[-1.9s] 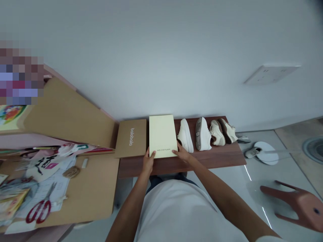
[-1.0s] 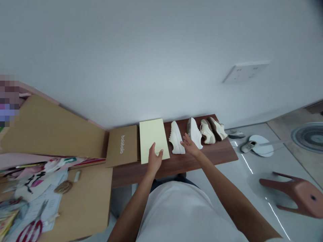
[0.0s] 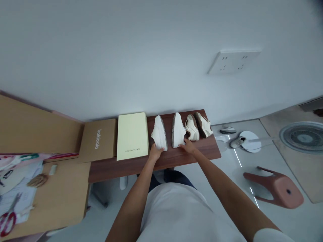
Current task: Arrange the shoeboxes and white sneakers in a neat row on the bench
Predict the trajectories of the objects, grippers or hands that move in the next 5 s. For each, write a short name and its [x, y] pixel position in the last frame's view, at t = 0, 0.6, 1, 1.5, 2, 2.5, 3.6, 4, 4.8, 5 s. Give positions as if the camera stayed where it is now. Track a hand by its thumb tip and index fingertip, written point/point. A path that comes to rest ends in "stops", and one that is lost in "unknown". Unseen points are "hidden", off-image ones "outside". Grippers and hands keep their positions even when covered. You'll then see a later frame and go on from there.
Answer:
white sneaker: [159, 133] [161, 131] [160, 129] [162, 127] [162, 127] [162, 126] [163, 129] stops
small cream sneaker: [192, 128] [192, 128] [192, 128] [192, 128] [192, 128] [192, 128] [191, 123] [189, 120] stops
small cream sneaker: [204, 125] [204, 125] [204, 125] [204, 125] [204, 125] [204, 125] [204, 124] [204, 118] [201, 118] [200, 118]
left hand: [162, 149]/[157, 144] [164, 146]/[162, 141] [166, 144]/[166, 141] [167, 141]/[168, 140] [168, 140]/[169, 139] [174, 137]/[172, 134] [194, 138]/[194, 134] [194, 133]/[194, 130] [195, 130]/[195, 127] [195, 129]/[195, 128]
right hand: [179, 145]/[181, 143] [177, 144]/[179, 141] [175, 143]/[176, 142] [176, 142]/[174, 142] [174, 141]/[174, 140] [179, 138]/[180, 136] [206, 135]/[205, 131] [204, 132]/[203, 128] [203, 129]/[200, 125] [203, 128]/[200, 125]

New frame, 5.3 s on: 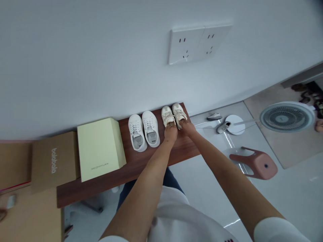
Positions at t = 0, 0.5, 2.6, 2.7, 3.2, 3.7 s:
pale yellow shoebox: [101, 148] [101, 148] [111, 152] [111, 152] [108, 154] [108, 154]
brown balabala shoebox: [55, 161] [55, 161] [55, 161] [55, 161] [56, 165] [49, 174]
small cream sneaker: [179, 114] [179, 115] [174, 122] stops
left hand: [173, 128]/[173, 124] [175, 127]/[175, 125] [118, 192]/[124, 178] [113, 195]/[119, 181] [17, 192]/[42, 181] [68, 195]/[59, 180]
right hand: [182, 127]/[179, 123] [180, 129]/[180, 125] [126, 174]/[129, 167] [115, 181]/[119, 169] [65, 173]/[80, 160] [88, 172]/[88, 173]

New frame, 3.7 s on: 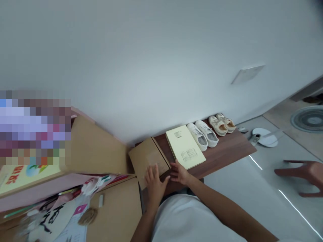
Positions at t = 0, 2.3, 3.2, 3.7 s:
pale yellow shoebox: [185, 147] [190, 139] [190, 138] [188, 141]
brown balabala shoebox: [149, 161] [161, 150] stops
small cream sneaker: [226, 122] [232, 121] stops
left hand: [169, 176]/[158, 165] [196, 147]/[184, 150] [196, 148]/[184, 151] [187, 154]/[182, 158]
right hand: [174, 161]/[169, 166] [237, 125]/[238, 124] [236, 135]/[236, 138] unknown

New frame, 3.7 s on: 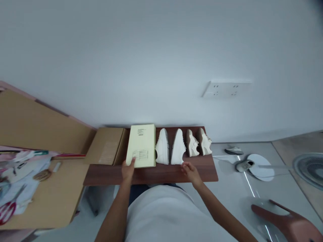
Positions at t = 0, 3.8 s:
pale yellow shoebox: [141, 145] [133, 148]
brown balabala shoebox: [107, 146] [98, 144]
left hand: [133, 158]/[130, 159] [75, 155]/[89, 153]

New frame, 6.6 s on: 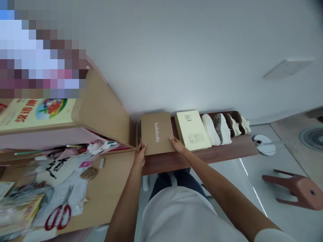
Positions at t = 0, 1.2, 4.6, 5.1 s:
left hand: [146, 143]/[144, 139] [144, 141]/[140, 137] [190, 135]/[183, 130] [190, 136]/[182, 131]

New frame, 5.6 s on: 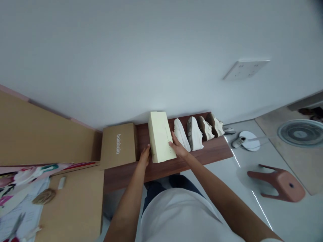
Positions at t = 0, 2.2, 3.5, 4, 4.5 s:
pale yellow shoebox: [161, 136] [154, 138] stops
left hand: [150, 144]/[151, 145] [148, 145]/[139, 142] [184, 150]/[180, 147] [186, 149]/[183, 144] [184, 145]/[184, 143]
right hand: [169, 141]/[171, 131] [163, 143]/[168, 135] [196, 148]/[196, 146] [196, 146]/[196, 143] [192, 144]/[191, 143]

